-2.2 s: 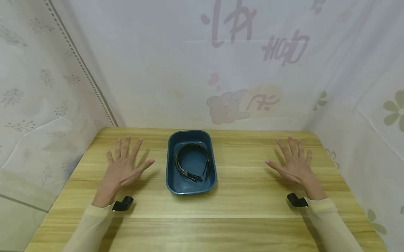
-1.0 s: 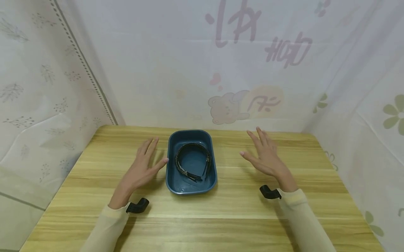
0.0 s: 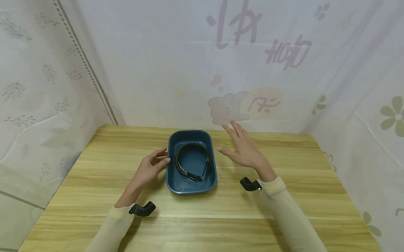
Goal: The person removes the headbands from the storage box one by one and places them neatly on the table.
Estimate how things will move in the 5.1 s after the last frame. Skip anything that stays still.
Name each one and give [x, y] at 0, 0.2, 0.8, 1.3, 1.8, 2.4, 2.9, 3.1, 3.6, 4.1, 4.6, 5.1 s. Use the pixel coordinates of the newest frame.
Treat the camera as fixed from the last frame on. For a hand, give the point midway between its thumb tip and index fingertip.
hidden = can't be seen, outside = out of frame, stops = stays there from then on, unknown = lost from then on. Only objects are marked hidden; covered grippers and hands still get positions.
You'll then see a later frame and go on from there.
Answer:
black toothed headband: [193, 161] [193, 161] [193, 161] [193, 161] [193, 161] [193, 161] [193, 161] [193, 161] [193, 159] [195, 154] [199, 148] [211, 141]
right hand: [216, 137] [211, 136] [205, 137] [199, 138] [191, 140] [186, 143] [186, 146] [186, 145] [189, 144] [194, 138] [201, 133] [216, 128]

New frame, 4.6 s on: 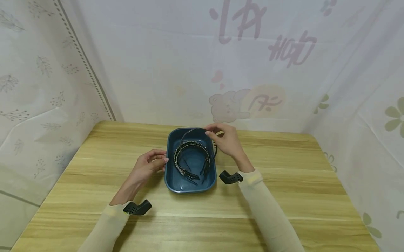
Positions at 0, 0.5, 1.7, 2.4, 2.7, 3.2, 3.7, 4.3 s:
black toothed headband: [199, 146] [211, 140] [230, 133] [229, 140] stops
right hand: [201, 131] [216, 126] [239, 127] [237, 135] [236, 137] [237, 136] [236, 133] [231, 126]

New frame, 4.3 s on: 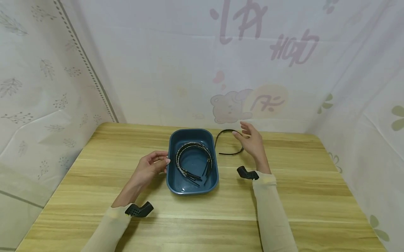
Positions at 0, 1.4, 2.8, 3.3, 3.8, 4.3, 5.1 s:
black toothed headband with rhinestones: hidden [194, 161] [193, 161] [193, 161] [193, 158] [196, 149] [218, 135]
right hand: [232, 127] [197, 134] [183, 148] [185, 148] [190, 141] [199, 133] [224, 124]

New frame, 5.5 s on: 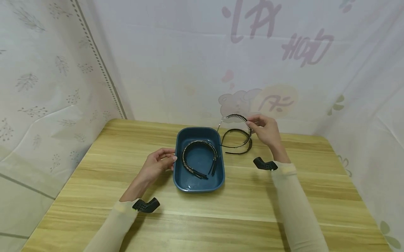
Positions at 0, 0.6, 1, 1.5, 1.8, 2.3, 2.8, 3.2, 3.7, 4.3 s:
black toothed headband with rhinestones: [234, 131] [247, 132] [258, 134] [268, 140] [270, 143] stops
right hand: [242, 121] [258, 125] [269, 130] [279, 136] [281, 139] [279, 141] [278, 136] [276, 132] [265, 131] [250, 132]

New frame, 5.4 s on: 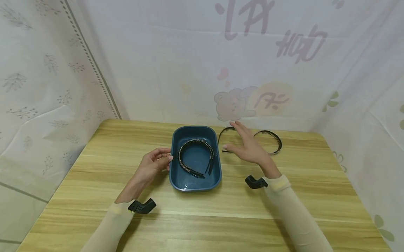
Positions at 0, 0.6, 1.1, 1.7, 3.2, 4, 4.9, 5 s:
black toothed headband with rhinestone clusters: [196, 158] [196, 158] [196, 158] [196, 158] [196, 158] [194, 155] [190, 145] [190, 143]
right hand: [223, 134] [206, 134] [195, 134] [188, 135] [185, 141] [185, 137] [191, 129] [192, 128]

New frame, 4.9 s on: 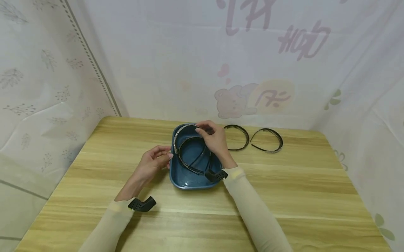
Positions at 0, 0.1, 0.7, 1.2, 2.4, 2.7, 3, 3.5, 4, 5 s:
black toothed headband with rhinestone clusters: [191, 143] [191, 141] [197, 132] [211, 127] [238, 122] [246, 122] [258, 121] [275, 124] [288, 129] [304, 141]
right hand: [191, 127] [192, 126] [205, 121] [220, 118] [250, 114] [259, 115] [270, 116] [288, 121] [301, 128] [319, 143]

